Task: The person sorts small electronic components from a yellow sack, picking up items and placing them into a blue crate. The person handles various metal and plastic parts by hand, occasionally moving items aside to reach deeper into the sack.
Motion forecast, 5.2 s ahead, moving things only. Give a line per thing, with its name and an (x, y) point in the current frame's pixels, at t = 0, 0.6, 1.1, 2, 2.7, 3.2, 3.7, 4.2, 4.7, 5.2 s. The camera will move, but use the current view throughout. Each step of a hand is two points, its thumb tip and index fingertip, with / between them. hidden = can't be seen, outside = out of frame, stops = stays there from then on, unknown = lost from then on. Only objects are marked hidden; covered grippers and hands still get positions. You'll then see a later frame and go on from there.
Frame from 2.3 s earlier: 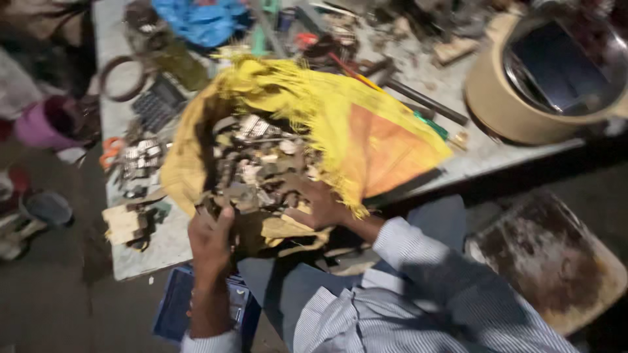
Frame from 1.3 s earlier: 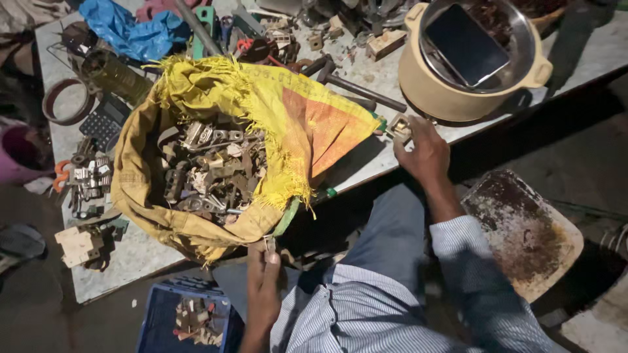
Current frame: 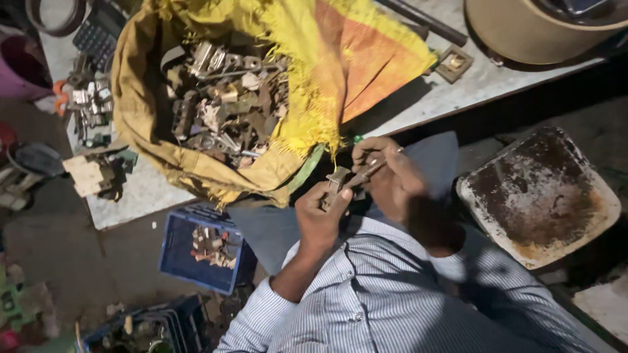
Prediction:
long flat metal strip: (363, 174) (350, 182) (229, 238) (329, 155) hidden hidden hidden hidden hidden hidden
small bent metal clip: (336, 180) (311, 200) hidden hidden hidden hidden hidden hidden hidden hidden
left hand: (348, 192)/(345, 197) (331, 196)/(324, 186) (219, 261)/(225, 257) (314, 172)/(297, 142) (274, 155)/(259, 137) (274, 159)/(262, 143) (296, 156)/(285, 136) (327, 169)/(308, 146) (266, 114)/(238, 95) (260, 135)/(250, 124)
right hand: (392, 149)/(363, 148) (372, 174)/(364, 169) (362, 179)/(353, 160) (370, 149)/(340, 138) outside unknown

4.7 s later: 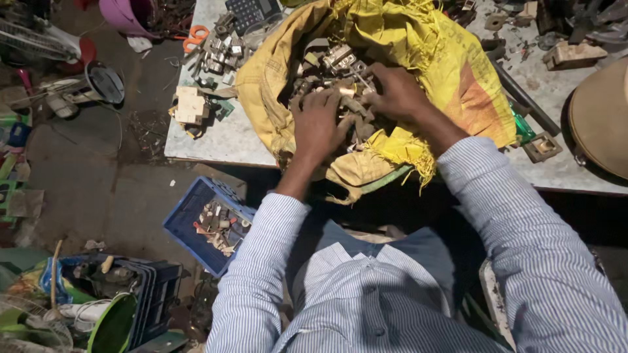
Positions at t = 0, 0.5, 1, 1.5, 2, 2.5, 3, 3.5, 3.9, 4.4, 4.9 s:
brass bracket: (347, 93) (347, 93) (349, 101) (319, 107) (299, 120) (291, 134) (281, 143) (287, 140) (299, 142) (306, 148) (289, 119)
left hand: (349, 119)/(338, 93) (335, 132)/(334, 119) (349, 131)/(336, 101) (305, 100)/(310, 102) (277, 120)/(296, 115) (270, 129)/(292, 119) (267, 132)/(278, 125) (272, 134)/(287, 138) (292, 142)/(288, 127) (280, 147)/(285, 131) (313, 140)/(292, 114)
right hand: (364, 101)/(368, 76) (365, 89)/(369, 88) (367, 90)/(370, 93) (380, 77)/(368, 81) (376, 96)/(365, 88) (368, 104)/(365, 87) (367, 103)/(366, 85) (367, 99)/(367, 84) (367, 100)/(367, 82) (366, 101)/(369, 80) (373, 103)/(373, 87)

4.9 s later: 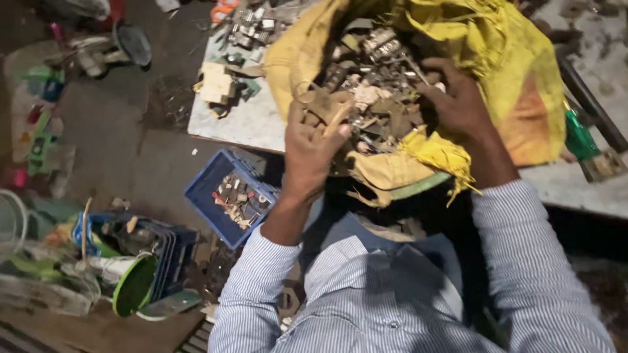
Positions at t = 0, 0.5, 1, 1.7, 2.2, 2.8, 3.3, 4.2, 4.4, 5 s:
brass bracket: (324, 108) (284, 25) outside outside outside (421, 144) (577, 193) (562, 197) (568, 189) (599, 167)
thin metal rod: (417, 72) (412, 91) hidden hidden hidden hidden hidden hidden hidden hidden
left hand: (348, 129)/(326, 96) (300, 39)/(272, 1) outside outside outside (418, 154)/(419, 129) (373, 181)/(373, 163) (375, 185)/(375, 167) (370, 187)/(371, 170) (379, 173)/(383, 153)
right hand: (420, 88)/(422, 68) (413, 98)/(412, 79) (410, 116)/(404, 94) (403, 133)/(395, 116) (389, 120)/(381, 104) (445, 159)/(457, 147) (576, 212)/(593, 209) (576, 212)/(592, 204) (581, 203)/(593, 197) (603, 206)/(619, 201)

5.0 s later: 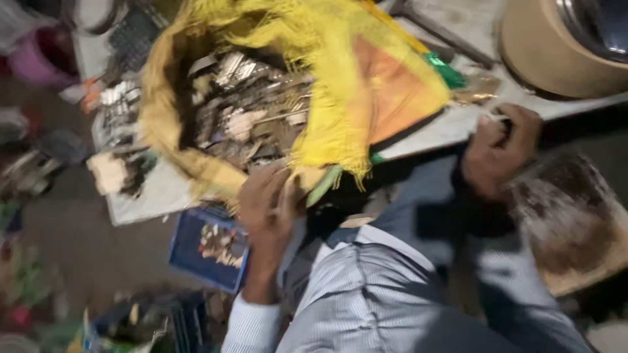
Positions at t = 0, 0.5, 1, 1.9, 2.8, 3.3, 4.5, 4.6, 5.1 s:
small tarnished metal component: hidden hidden (275, 100) (248, 162) (230, 262) (221, 281) hidden hidden hidden
shiny metal contact: hidden hidden hidden hidden hidden hidden (246, 137) (246, 137) (213, 139)
left hand: (289, 190)/(279, 174) (355, 203)/(349, 173) (342, 201)/(331, 180) (272, 175)/(248, 147) (215, 262)/(219, 249) (213, 279)/(218, 274) (258, 164)/(226, 146) (258, 154)/(232, 138) (214, 149)/(216, 139)
right hand: (489, 118)/(497, 108) (281, 124)/(273, 110) (289, 98)/(281, 93) (267, 159)/(255, 152) (327, 78)/(320, 65) (333, 83)/(327, 75) (265, 132)/(266, 121) (263, 134)/(264, 124) (266, 125)/(258, 108)

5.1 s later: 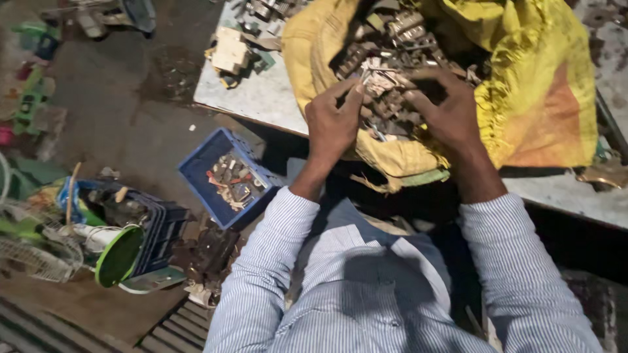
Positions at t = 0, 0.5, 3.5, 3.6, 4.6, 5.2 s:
shiny metal contact: (364, 76) outside hidden hidden hidden hidden
white and metal switch block: hidden hidden (474, 120) (468, 116) (309, 191) (405, 160)
left hand: (361, 85)/(362, 79) outside (390, 235)/(391, 239) (391, 193)/(394, 190) (309, 191)/(303, 176) (384, 136)/(407, 132)
right hand: (407, 96)/(411, 78) (405, 112)/(412, 97) (499, 118)/(496, 112) (473, 131)/(469, 113) unknown

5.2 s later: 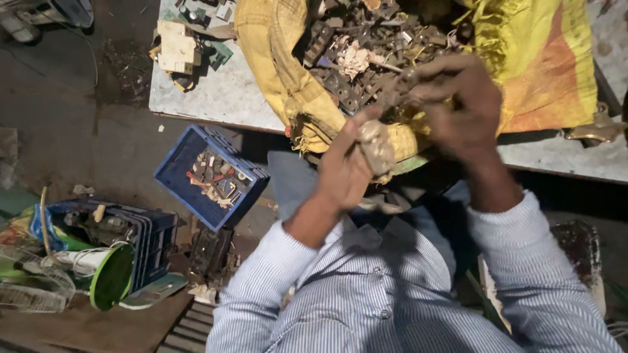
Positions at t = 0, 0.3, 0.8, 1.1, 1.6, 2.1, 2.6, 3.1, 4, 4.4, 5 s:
white and metal switch block: (376, 147) (362, 136) (358, 142) (359, 134) (353, 141) (350, 157) (348, 158) (346, 159) (358, 151) (359, 122) hidden
small gray metal piece: hidden hidden hidden hidden hidden hidden hidden hidden (394, 26) (370, 12) outside
left hand: (348, 126)/(372, 116) (347, 108)/(367, 105) (349, 107)/(367, 99) (353, 97)/(367, 93) (336, 108)/(357, 101) (343, 128)/(354, 126) (344, 128)/(352, 126) (344, 130)/(353, 127) (355, 117)/(362, 111) (376, 118)/(360, 104) (380, 139)/(376, 129)
right hand: (415, 92)/(420, 93) (434, 57)/(418, 41) (399, 52)/(399, 24) (397, 60)/(398, 34) (393, 57)/(393, 42) (404, 33)/(404, 27) (374, 43)/(360, 24) (373, 30)/(372, 21) (405, 32)/outside (392, 39)/(361, 25) outside

